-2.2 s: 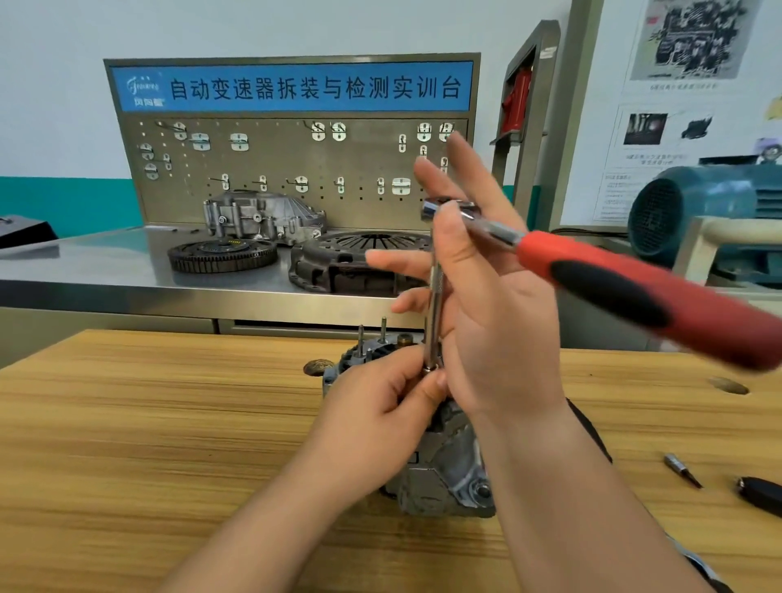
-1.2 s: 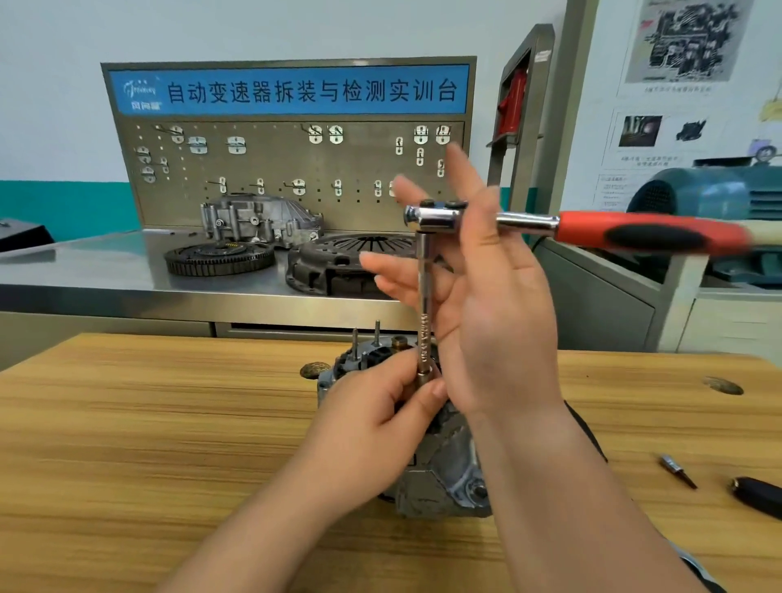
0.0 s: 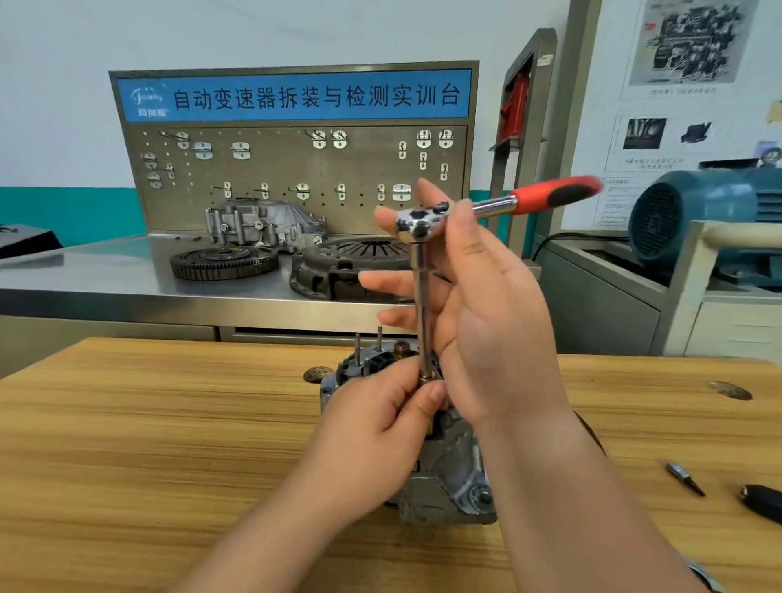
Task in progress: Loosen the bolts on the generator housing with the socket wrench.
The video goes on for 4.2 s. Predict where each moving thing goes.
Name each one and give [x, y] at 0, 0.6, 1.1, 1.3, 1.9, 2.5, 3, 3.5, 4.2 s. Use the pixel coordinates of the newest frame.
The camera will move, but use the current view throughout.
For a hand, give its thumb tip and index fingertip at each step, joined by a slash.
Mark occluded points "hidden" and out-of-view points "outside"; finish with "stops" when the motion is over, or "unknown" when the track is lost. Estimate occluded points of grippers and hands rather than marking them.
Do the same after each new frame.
red-handled ratchet socket wrench with extension: [495, 207] [492, 204] [517, 223] [523, 225] [503, 215] [514, 218] [503, 210] [507, 213] [518, 227]
left hand: [442, 379]/[436, 402] [444, 382]/[434, 400] [443, 384]/[433, 408] [448, 386]/[433, 416] [445, 382]/[445, 397] [446, 383]/[429, 413] [440, 380]/[437, 410] [443, 379]/[440, 396] [446, 375]/[424, 411]
right hand: [450, 201]/[407, 183] [436, 217]/[413, 193] [445, 207]/[431, 160] [471, 192]/[430, 168] [482, 207]/[410, 189] [483, 197]/[427, 172] [470, 196]/[413, 183] [458, 203]/[412, 181] [463, 205]/[447, 154]

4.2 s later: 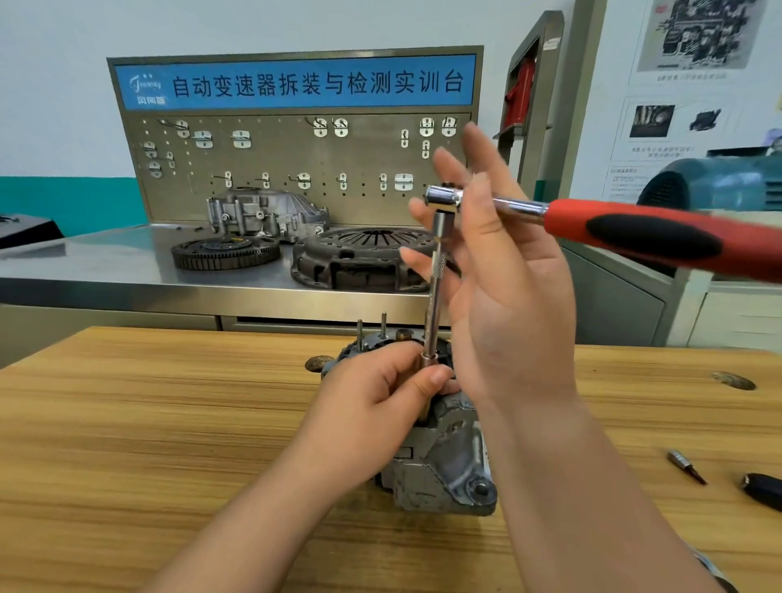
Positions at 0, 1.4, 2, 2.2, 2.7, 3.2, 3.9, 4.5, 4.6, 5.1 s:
red-handled ratchet socket wrench with extension: [523, 209] [501, 209] [526, 208] [514, 192] [519, 196] [488, 196] [521, 206] [530, 200] [515, 193] [517, 193]
left hand: [448, 361]/[425, 397] [450, 369]/[435, 397] [451, 363]/[435, 404] [452, 373]/[451, 389] [448, 369]/[435, 403] [452, 374]/[437, 402] [458, 360]/[430, 401] [449, 366]/[447, 396] [446, 362]/[449, 396] [444, 351]/[445, 382]
right hand: [466, 184]/[451, 131] [443, 191]/[440, 137] [458, 186]/[441, 139] [492, 187]/[415, 173] [494, 180]/[421, 171] [491, 180]/[414, 171] [456, 184]/[454, 130] [487, 176]/[431, 159] [491, 187]/[427, 173] [466, 176]/[429, 159]

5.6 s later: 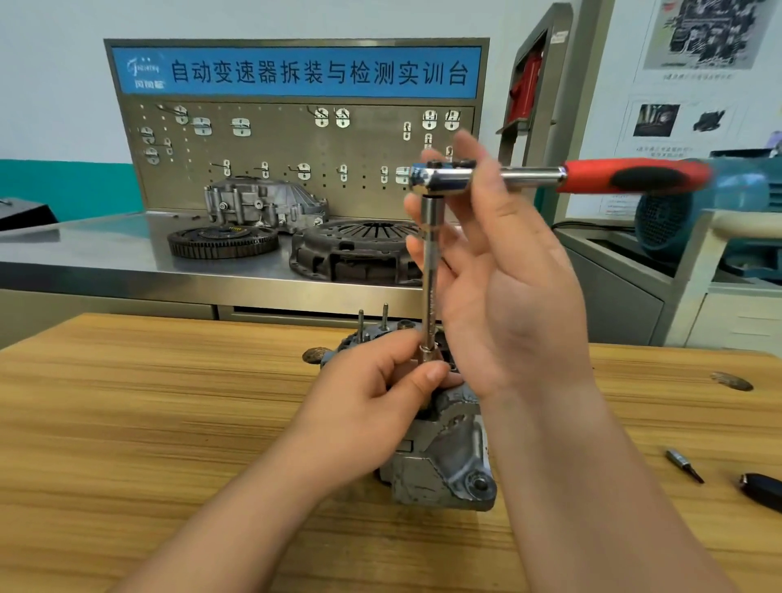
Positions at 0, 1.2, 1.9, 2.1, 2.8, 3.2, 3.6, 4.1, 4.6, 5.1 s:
red-handled ratchet socket wrench with extension: [533, 176] [551, 191] [544, 188] [552, 189] [541, 178] [528, 177] [540, 179] stops
left hand: [438, 362]/[455, 382] [460, 357]/[457, 379] [460, 353]/[438, 380] [459, 354]/[464, 371] [451, 352]/[455, 387] [450, 354]/[469, 383] [451, 354]/[464, 383] [451, 355]/[468, 369] [450, 351]/[461, 363] [458, 358]/[476, 381]
right hand: [472, 164]/[443, 142] [499, 164]/[458, 137] [467, 162]/[454, 120] [490, 156]/[447, 134] [469, 164]/[447, 133] [492, 165]/[434, 151] [507, 164]/[436, 150] [498, 165]/[433, 139] [496, 161]/[430, 130] [507, 164]/[433, 142]

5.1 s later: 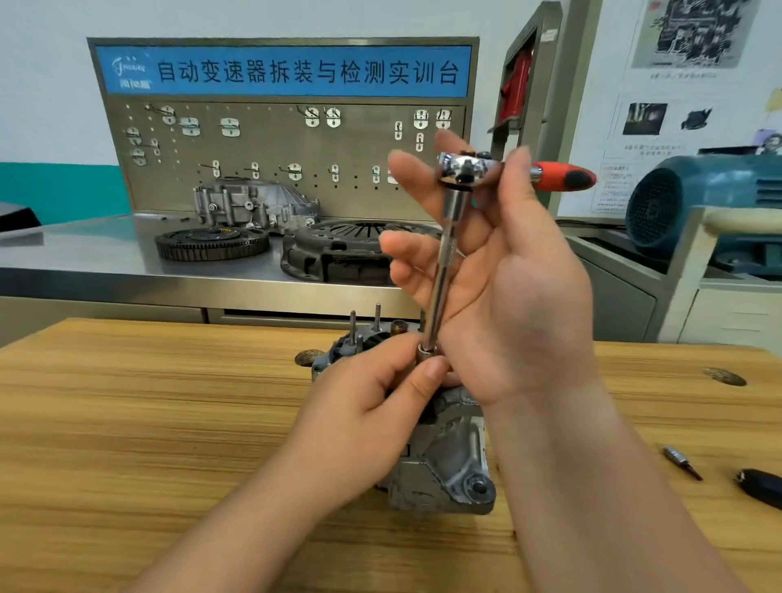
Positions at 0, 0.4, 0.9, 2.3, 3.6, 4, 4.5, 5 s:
red-handled ratchet socket wrench with extension: [534, 174] [548, 175] [540, 168] [556, 174] [535, 176] [542, 175] [536, 171] [546, 174]
left hand: [455, 359]/[473, 383] [450, 362]/[452, 392] [449, 360]/[439, 386] [459, 365]/[453, 398] [451, 363]/[463, 360] [440, 354]/[428, 393] [446, 352]/[457, 368] [444, 351]/[444, 381]
right hand: [503, 155]/[426, 134] [497, 150]/[431, 112] [513, 152]/[417, 123] [486, 141]/[444, 107] [453, 156]/[434, 104] [486, 154]/[443, 141] [494, 148]/[423, 135] [502, 150]/[441, 125]

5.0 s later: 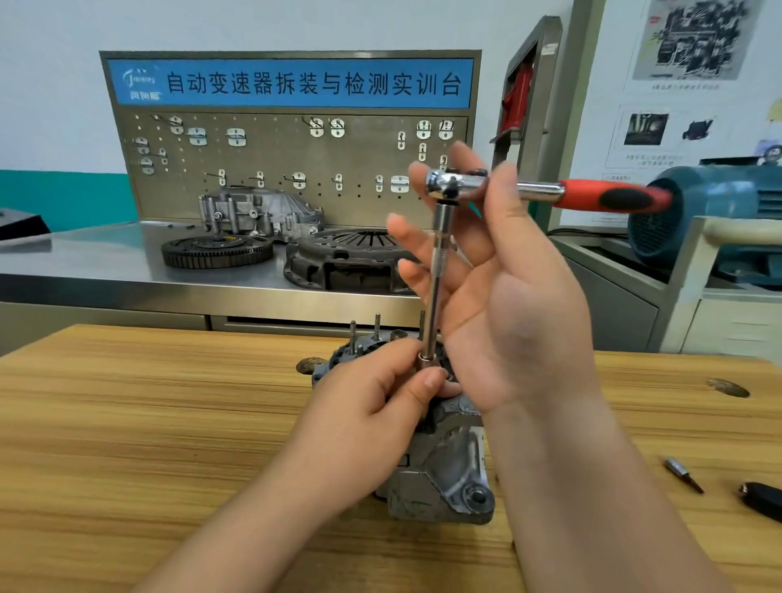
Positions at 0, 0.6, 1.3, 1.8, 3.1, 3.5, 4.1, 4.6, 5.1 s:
red-handled ratchet socket wrench with extension: [539, 191] [526, 194] [544, 195] [536, 189] [533, 198] [531, 205] [553, 200] [550, 198] [540, 193]
left hand: [442, 362]/[442, 391] [447, 369]/[455, 372] [444, 366]/[459, 393] [444, 365]/[462, 376] [460, 367]/[445, 387] [448, 367]/[441, 381] [457, 374]/[446, 396] [449, 372]/[443, 384] [452, 369]/[442, 385]
right hand: [495, 169]/[438, 144] [447, 178]/[419, 132] [491, 172]/[440, 148] [502, 174]/[421, 147] [456, 185]/[436, 134] [452, 185]/[441, 130] [489, 169]/[441, 136] [491, 164]/[443, 136] [493, 167]/[429, 143]

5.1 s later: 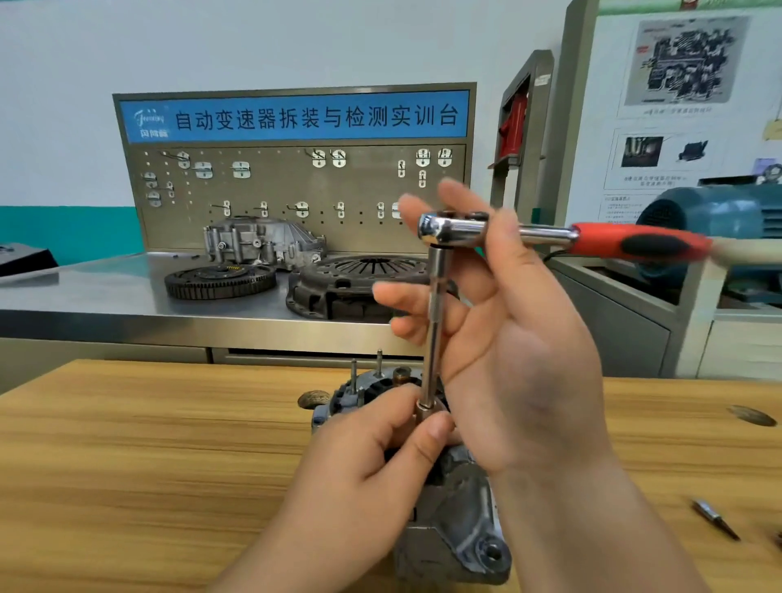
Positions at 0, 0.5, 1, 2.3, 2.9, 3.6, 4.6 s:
left hand: [459, 420]/[449, 433] [459, 414]/[449, 432] [462, 418]/[464, 450] [455, 406]/[448, 438] [455, 419]/[457, 427] [450, 403]/[429, 446] [455, 417]/[460, 421]
right hand: [494, 211]/[427, 187] [496, 206]/[429, 187] [514, 213]/[424, 190] [476, 208]/[438, 156] [508, 222]/[420, 183] [453, 221]/[438, 159] [460, 216]/[428, 170]

